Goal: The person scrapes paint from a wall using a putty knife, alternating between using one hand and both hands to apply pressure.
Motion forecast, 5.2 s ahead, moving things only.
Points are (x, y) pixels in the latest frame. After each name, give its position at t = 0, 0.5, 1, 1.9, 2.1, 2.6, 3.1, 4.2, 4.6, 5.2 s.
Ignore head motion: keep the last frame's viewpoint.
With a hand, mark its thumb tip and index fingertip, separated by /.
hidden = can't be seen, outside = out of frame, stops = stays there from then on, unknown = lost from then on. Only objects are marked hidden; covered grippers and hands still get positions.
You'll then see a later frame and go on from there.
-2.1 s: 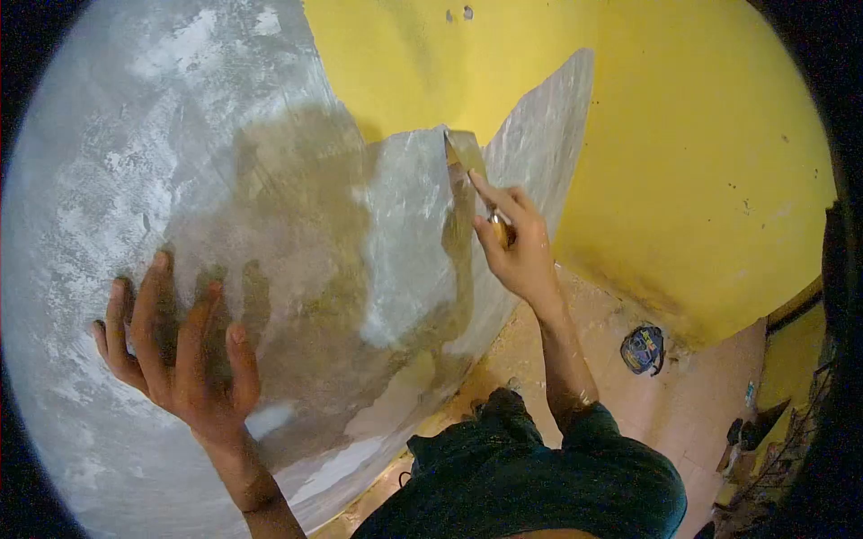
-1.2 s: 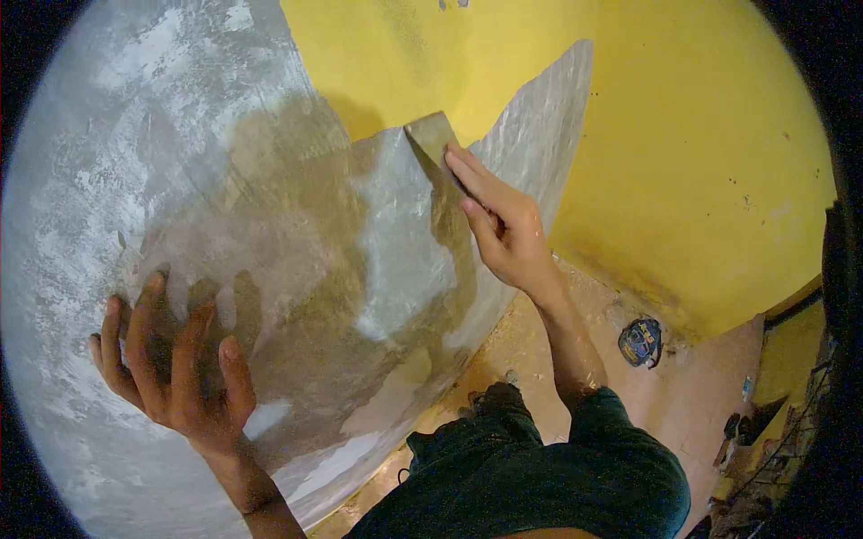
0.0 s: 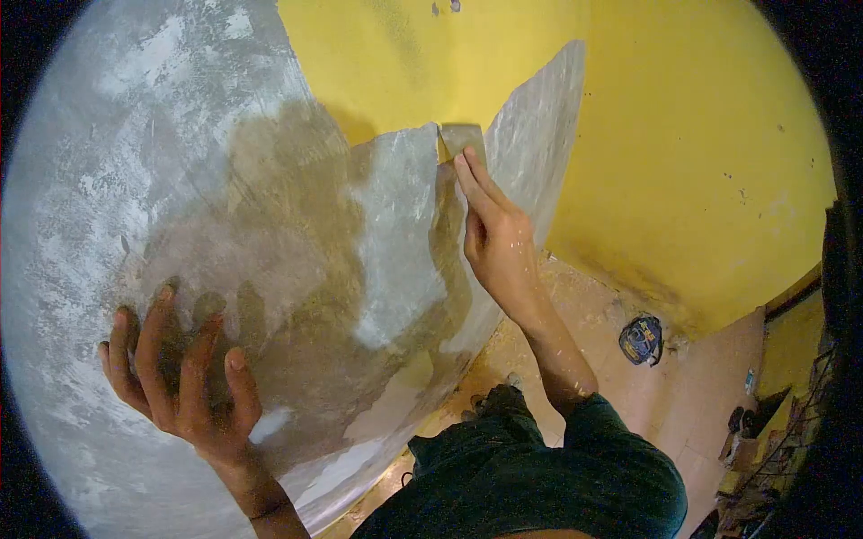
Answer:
putty knife with yellow handle: (475, 175) (473, 170) (472, 174) (467, 176) (469, 159) (466, 161) (463, 166) (461, 183) (455, 195) (454, 184)
right hand: (482, 207)/(465, 159) (478, 201)/(461, 150) (476, 208)/(458, 155) (473, 207)/(456, 156) (473, 190)/(456, 138) (470, 189)/(454, 136) (469, 198)/(451, 145) (459, 209)/(446, 150) (461, 216)/(444, 167) (453, 200)/(441, 142)

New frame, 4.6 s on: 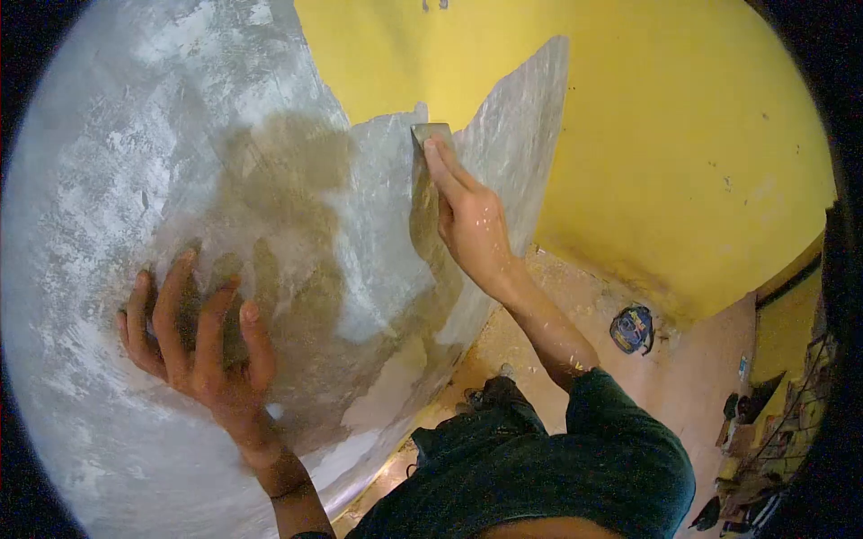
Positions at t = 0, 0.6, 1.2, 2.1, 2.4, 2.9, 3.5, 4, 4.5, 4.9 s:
putty knife with yellow handle: (445, 171) (444, 159) (453, 400) (506, 387) (498, 389) (398, 252) (394, 219) (404, 208) (409, 207) (413, 214)
right hand: (451, 190)/(435, 146) (444, 175)/(432, 121) (468, 389)/(445, 353) (549, 388)/(508, 377) (485, 362)/(476, 371) (389, 182)/(373, 229) (387, 151)/(377, 199) (390, 143)/(387, 193) (391, 140)/(391, 189) (394, 151)/(395, 193)

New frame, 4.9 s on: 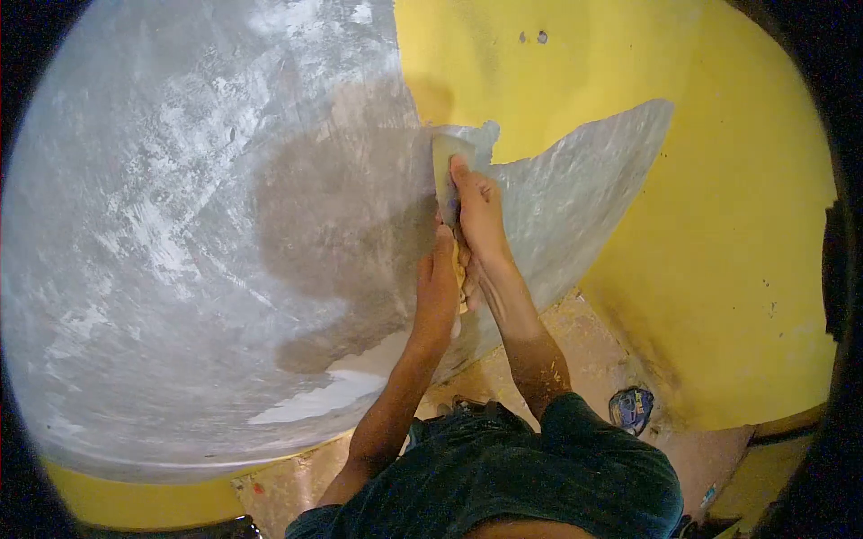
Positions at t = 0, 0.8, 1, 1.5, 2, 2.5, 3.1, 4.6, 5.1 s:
putty knife with yellow handle: (450, 218) (456, 222) (460, 206) (451, 209) (485, 205) (518, 196) (515, 190) (508, 188) (506, 189)
left hand: (440, 220)/(464, 258) (451, 229)/(472, 257) (453, 218)/(476, 254) (444, 222)/(466, 256) (481, 212)/(499, 251) (518, 206)/(538, 231) (511, 201)/(531, 231) (510, 196)/(523, 227) (501, 199)/(519, 231)
right hand: (454, 160)/(443, 195) (458, 157)/(450, 198) (460, 144)/(453, 188) (456, 147)/(444, 182) (479, 143)/(469, 152) (502, 137)/(497, 143) (498, 134)/(491, 138) (488, 127)/(484, 129) (486, 127)/(482, 128)

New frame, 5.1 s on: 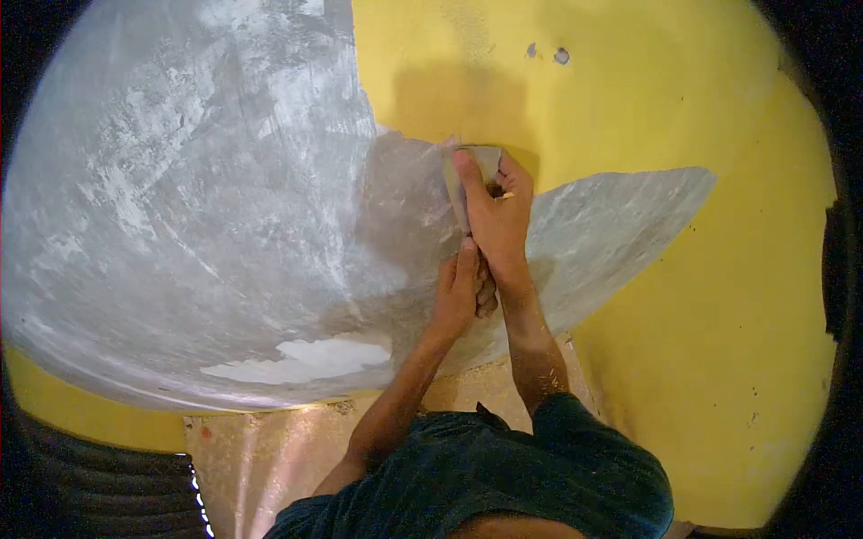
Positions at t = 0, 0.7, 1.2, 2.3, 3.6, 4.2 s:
putty knife with yellow handle: (473, 226) (473, 222) (468, 219) (447, 229) (449, 211) (442, 229)
left hand: (467, 235)/(480, 276) (468, 235)/(478, 277) (463, 234)/(475, 271) (454, 242)/(459, 277) (446, 232)/(459, 268) (439, 240)/(448, 279)
right hand: (462, 151)/(465, 150) (463, 147)/(461, 152) (466, 139)/(461, 157) (455, 139)/(448, 160) (445, 129)/(445, 147) (443, 143)/(437, 160)

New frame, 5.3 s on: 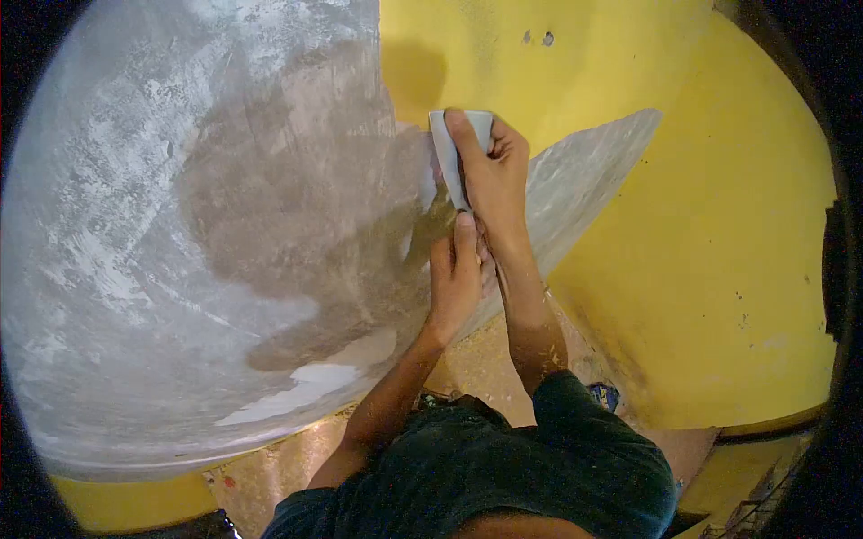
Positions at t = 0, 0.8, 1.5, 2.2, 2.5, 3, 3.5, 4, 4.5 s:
putty knife with yellow handle: (465, 202) (433, 227) (445, 234) (460, 221) (449, 216) (450, 202) (454, 209) (453, 217) (438, 217)
left hand: (462, 223)/(480, 257) (424, 244)/(459, 257) (436, 251)/(471, 262) (459, 224)/(482, 263) (449, 220)/(475, 261) (452, 207)/(480, 252) (456, 210)/(486, 247) (448, 206)/(486, 242) (437, 214)/(472, 247)
right hand: (451, 124)/(448, 148) (430, 197)/(432, 224) (436, 209)/(434, 232) (451, 146)/(442, 168) (430, 149)/(432, 176) (433, 128)/(435, 159) (426, 129)/(427, 158) (433, 171)/(435, 202) (423, 175)/(419, 204)

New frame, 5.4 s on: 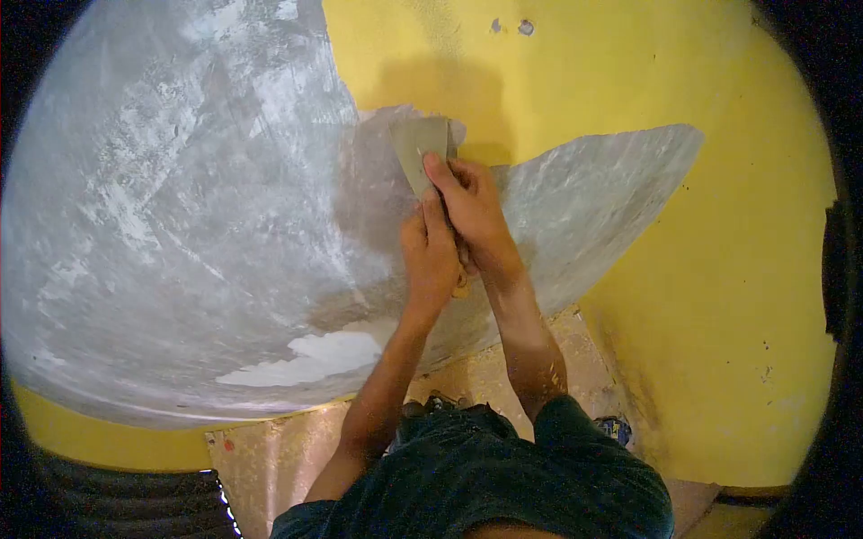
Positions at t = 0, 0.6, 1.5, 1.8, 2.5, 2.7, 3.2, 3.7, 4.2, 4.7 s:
putty knife with yellow handle: (436, 201) (438, 198) (453, 191) (454, 191) (459, 241) (462, 246) (439, 195) (446, 194) (456, 203) (464, 204)
left hand: (427, 187)/(456, 226) (434, 190)/(462, 230) (449, 187)/(477, 217) (451, 188)/(472, 219) (452, 236)/(469, 273) (452, 244)/(471, 281) (440, 186)/(433, 225) (446, 190)/(447, 223) (463, 197)/(470, 221) (467, 193)/(475, 221)
right hand: (428, 158)/(423, 183) (429, 148)/(429, 179) (442, 142)/(436, 173) (446, 146)/(437, 175) (458, 197)/(446, 202) (466, 208)/(451, 215) (462, 151)/(448, 162) (467, 149)/(451, 162) (470, 147)/(458, 167) (476, 151)/(463, 170)

